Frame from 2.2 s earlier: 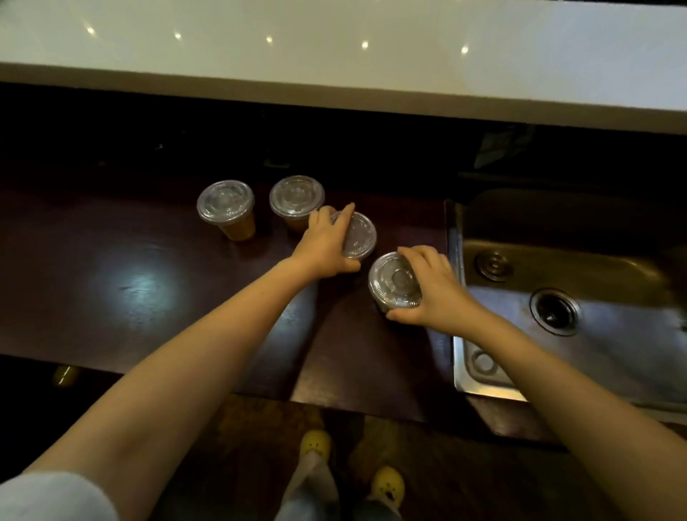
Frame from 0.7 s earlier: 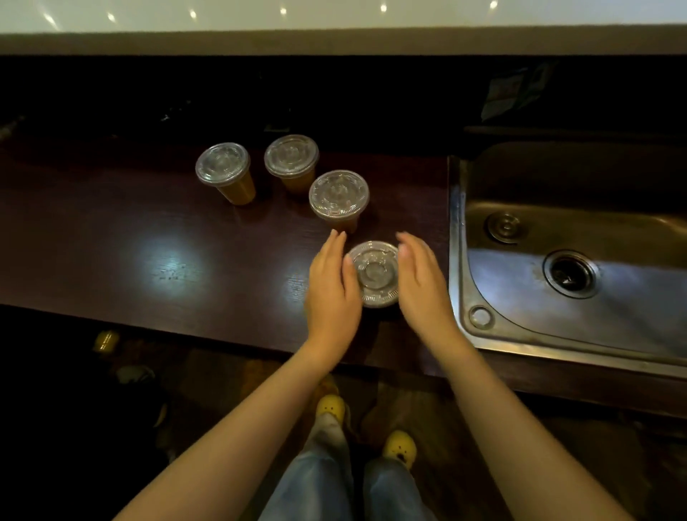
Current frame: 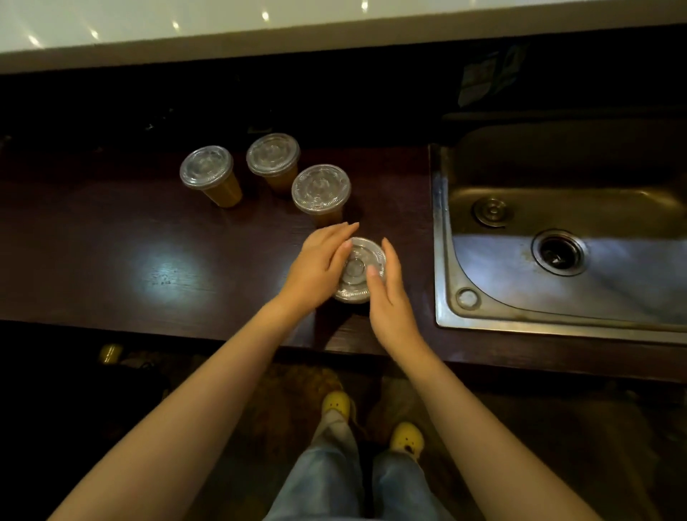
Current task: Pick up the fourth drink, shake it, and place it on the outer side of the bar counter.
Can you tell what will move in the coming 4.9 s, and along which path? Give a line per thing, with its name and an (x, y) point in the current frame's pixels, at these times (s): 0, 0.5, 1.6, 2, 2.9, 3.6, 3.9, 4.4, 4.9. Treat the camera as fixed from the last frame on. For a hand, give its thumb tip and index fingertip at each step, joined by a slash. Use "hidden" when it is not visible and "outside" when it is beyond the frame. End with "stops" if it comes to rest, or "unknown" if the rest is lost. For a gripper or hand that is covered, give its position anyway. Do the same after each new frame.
lidded cup of dark drink: (357, 272) (373, 278) (358, 268) (349, 267) outside outside outside outside outside
left hand: (350, 241)/(355, 223) (389, 250)/(376, 227) (372, 243)/(360, 215) (365, 231)/(359, 215) outside outside outside outside (321, 44)/outside
right hand: (370, 266)/(380, 239) (357, 303)/(357, 254) (341, 299)/(350, 247) (337, 293)/(341, 246) outside outside outside outside outside

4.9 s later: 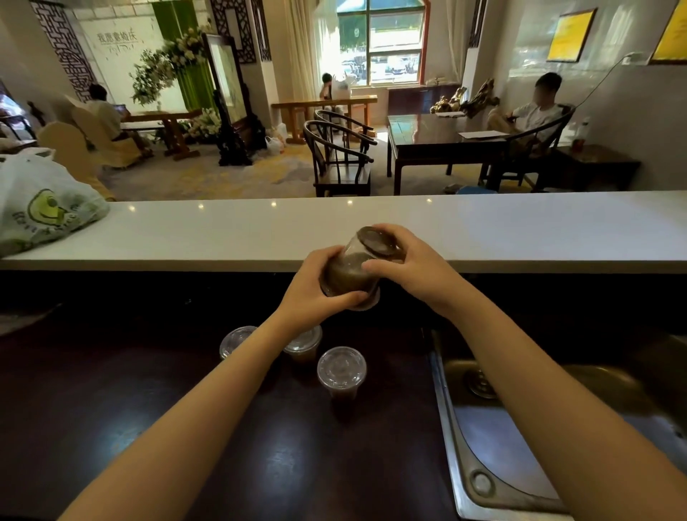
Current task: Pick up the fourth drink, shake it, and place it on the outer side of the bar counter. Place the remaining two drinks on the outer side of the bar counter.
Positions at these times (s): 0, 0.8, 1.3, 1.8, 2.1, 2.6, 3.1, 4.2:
lidded cup of dark drink: (360, 269) (370, 238) (368, 246) (349, 258) (325, 287) (294, 285) (279, 261) (299, 221)
lidded cup of reddish drink: (342, 375) (342, 375) (342, 375) (342, 375) (342, 375) (338, 373) (328, 326) (352, 219)
left hand: (366, 294)/(348, 246) (359, 238)/(361, 233) (357, 224)/(365, 232) (364, 237)/(360, 236) (347, 282)/(343, 230) (304, 288)/(306, 242) (281, 259)/(301, 222) (308, 218)/(309, 191)
right hand: (362, 262)/(368, 225) (359, 223)/(365, 212) (387, 213)/(381, 245) (364, 276)/(368, 254) (341, 340)/(345, 297) (326, 400)/(340, 337) (311, 343)/(328, 292) (327, 215)/(349, 189)

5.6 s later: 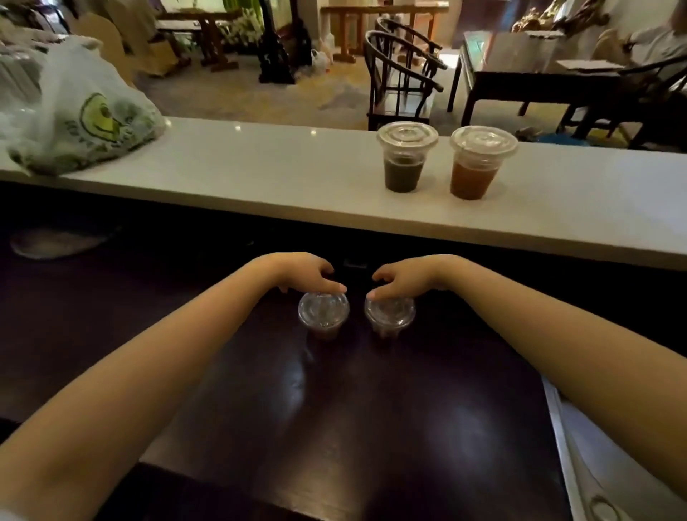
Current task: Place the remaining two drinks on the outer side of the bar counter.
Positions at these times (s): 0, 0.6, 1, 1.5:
lidded cup of amber drink: (390, 317) (383, 309) (416, 314) (618, 200)
lidded cup of yellow-orange drink: (324, 316) (334, 309) (365, 313) (506, 216)
left hand: (349, 288)/(332, 268) (341, 333)/(332, 284) (366, 326)/(376, 276) (528, 211)/(541, 175)
right hand: (363, 296)/(374, 277) (375, 332)/(382, 283) (403, 322)/(406, 275) (628, 180)/(579, 154)

